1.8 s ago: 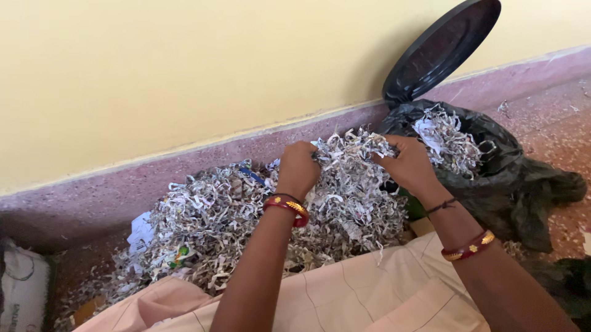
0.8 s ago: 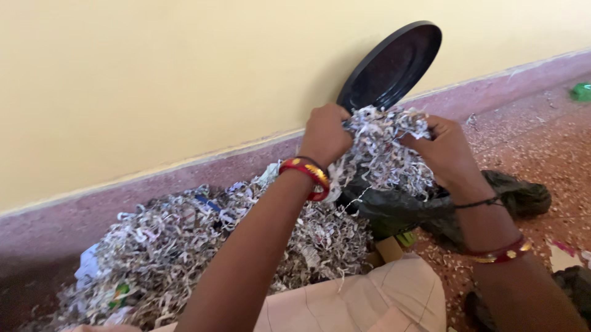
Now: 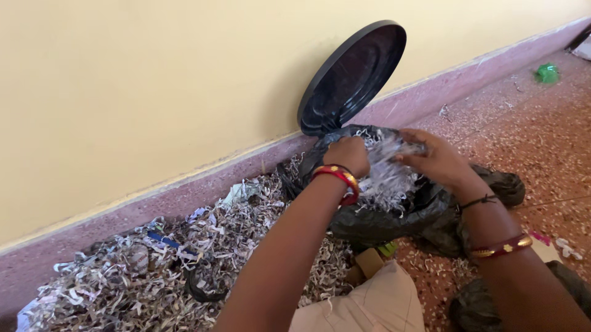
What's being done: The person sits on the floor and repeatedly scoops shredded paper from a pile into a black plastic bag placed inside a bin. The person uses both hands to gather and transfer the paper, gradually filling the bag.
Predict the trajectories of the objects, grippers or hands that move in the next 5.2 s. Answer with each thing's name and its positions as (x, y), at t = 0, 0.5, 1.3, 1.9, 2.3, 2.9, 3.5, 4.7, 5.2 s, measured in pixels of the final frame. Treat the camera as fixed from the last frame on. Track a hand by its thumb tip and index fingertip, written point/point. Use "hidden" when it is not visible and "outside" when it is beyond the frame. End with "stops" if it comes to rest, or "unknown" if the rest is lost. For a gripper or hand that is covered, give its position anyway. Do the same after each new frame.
bunch of shredded paper: (386, 164) (363, 160) (364, 172) (363, 174) (366, 168) (365, 182) stops
bunch of shredded paper with printed scrap: hidden hidden hidden hidden hidden hidden (268, 291) (245, 261) (233, 265)
left hand: (360, 160)/(358, 150) (368, 194)/(360, 165) (367, 199)/(352, 184) (367, 215)/(359, 198) (362, 189)/(357, 184) (312, 214)/(289, 173) (229, 265)/(199, 226) (219, 282)/(221, 279) (217, 266)/(220, 259)
right hand: (399, 156)/(398, 132) (372, 196)/(370, 165) (361, 213)/(354, 188) (366, 222)/(354, 195) (365, 207)/(357, 186) (335, 197)/(337, 160) (248, 261)/(234, 218) (277, 275)/(265, 255) (256, 262)/(243, 246)

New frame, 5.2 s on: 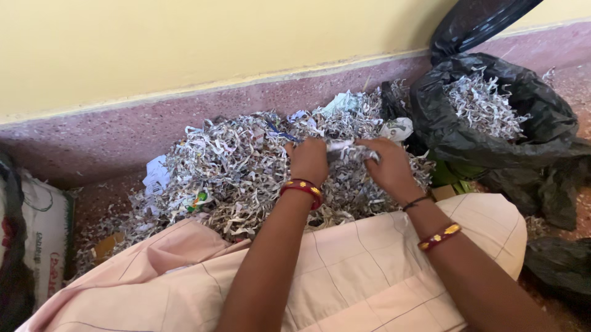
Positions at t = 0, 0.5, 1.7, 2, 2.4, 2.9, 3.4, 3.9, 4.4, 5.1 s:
bunch of shredded paper with printed scrap: (347, 155) (379, 134) (349, 164) (365, 142) (384, 120) (420, 104) (486, 54) outside (501, 106) (488, 109)
left hand: (319, 160)/(321, 155) (364, 133)/(359, 133) (323, 165)/(328, 169) (325, 150)/(332, 148) (341, 137)/(349, 122) (362, 117)/(374, 100) (420, 68)/(429, 58) (577, 29)/(588, 21) (448, 99)/(440, 93) (421, 111)/(421, 107)
right hand: (366, 159)/(359, 142) (379, 140)/(378, 121) (372, 179)/(360, 161) (391, 159)/(381, 137) (419, 143)/(405, 118) (451, 127)/(438, 100) (512, 81)/(515, 49) outside (520, 104)/(519, 80) (478, 97)/(474, 91)

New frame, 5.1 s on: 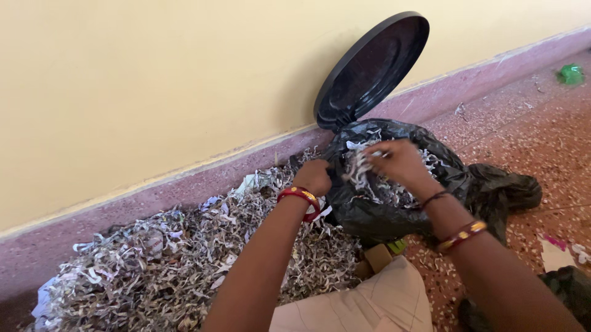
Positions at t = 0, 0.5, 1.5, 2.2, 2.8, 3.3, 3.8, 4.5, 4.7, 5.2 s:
left hand: (328, 176)/(329, 170) (372, 176)/(367, 163) (368, 203)/(367, 188) (370, 192)/(360, 174) (320, 201)/(292, 165) (242, 230)/(211, 194) (217, 265)/(188, 230) (211, 271)/(213, 262) (207, 270)/(212, 268) (206, 249)/(211, 247)
right hand: (369, 160)/(365, 154) (379, 195)/(378, 167) (370, 211)/(360, 198) (375, 202)/(371, 181) (365, 191)/(367, 159) (265, 231)/(267, 194) (238, 271)/(232, 232) (257, 288)/(241, 243) (264, 276)/(251, 258) (250, 261)/(239, 248)

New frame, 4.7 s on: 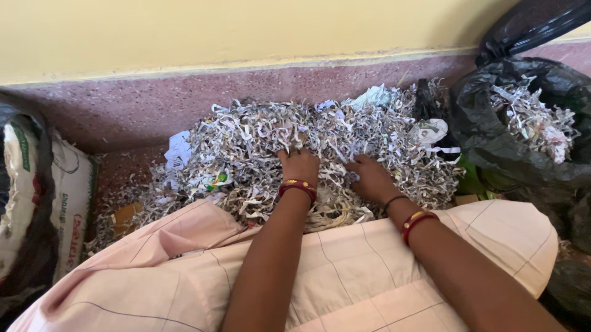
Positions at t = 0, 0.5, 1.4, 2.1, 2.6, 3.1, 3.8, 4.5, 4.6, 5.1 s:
bunch of shredded paper with clear plastic: (332, 157) (341, 152) (331, 150) (349, 134) (331, 124) (399, 125) (436, 101) outside outside (529, 123)
left hand: (307, 163)/(309, 164) (316, 143)/(319, 143) (312, 140)/(310, 133) (320, 97)/(320, 88) (291, 85)/(292, 84) (339, 74)/(339, 67) (405, 59)/(410, 52) outside outside (478, 155)/(454, 91)
right hand: (354, 185)/(346, 166) (361, 163)/(355, 148) (331, 176)/(338, 142) (356, 133)/(337, 112) (334, 129)/(311, 109) (426, 135)/(398, 89) (459, 116)/(447, 65) outside outside (562, 124)/(571, 95)

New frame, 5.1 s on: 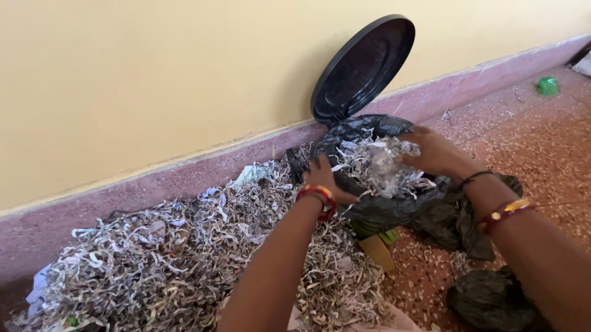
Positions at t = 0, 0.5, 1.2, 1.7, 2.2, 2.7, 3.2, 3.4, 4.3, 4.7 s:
bunch of shredded paper with clear plastic: (386, 164) (382, 171) (394, 155) (377, 160) (380, 159) (364, 171) stops
bundle of white paper and dark scraps: (273, 294) (273, 294) (273, 294) (273, 294) (273, 294) (273, 294) (273, 294) (274, 303) (234, 201) (240, 186)
left hand: (355, 203)/(320, 153) (331, 181)/(329, 180) (368, 150)/(367, 132) (371, 193)/(370, 187) (363, 181)/(368, 173) (306, 200)/(296, 160) (247, 276)/(241, 248) (246, 296)/(242, 276) (239, 221)/(233, 183) (251, 211)/(240, 197)
right hand: (403, 162)/(401, 138) (376, 171)/(368, 149) (413, 119)/(410, 113) (395, 183)/(384, 168) (384, 181)/(381, 179) (321, 172)/(322, 151) (281, 310)/(252, 274) (277, 308)/(254, 286) (250, 179)/(247, 167) (256, 172)/(255, 161)

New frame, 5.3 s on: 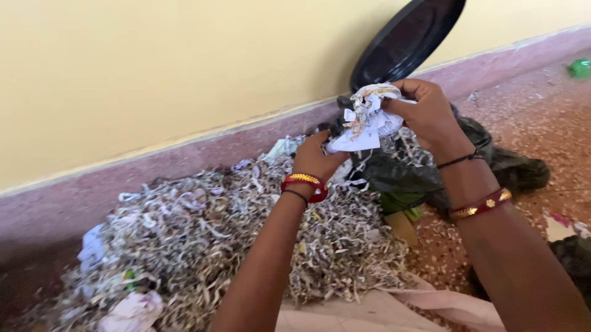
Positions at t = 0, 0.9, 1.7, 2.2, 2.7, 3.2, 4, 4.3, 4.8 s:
black round bin lid: (409, 39) (409, 39) (409, 39) (409, 39) (409, 39) (409, 43) (376, 68) stops
bundle of white paper and dark scraps: (365, 120) (422, 140) (416, 149) (419, 152) (440, 144) stops
left hand: (349, 153)/(328, 131) (388, 136)/(382, 112) (382, 138)/(384, 136) (415, 116)/(414, 94) (361, 161)/(355, 115) (309, 168)/(294, 125) (289, 199)/(271, 161) (302, 237)/(288, 197) (273, 255)/(269, 242)
right hand: (383, 104)/(381, 95) (451, 125)/(460, 117) (420, 150)/(417, 138) (418, 129)/(422, 107) (367, 147)/(371, 105) (346, 127)/(348, 86) (315, 169)/(310, 136) (305, 233)/(292, 202) (317, 235)/(305, 222)

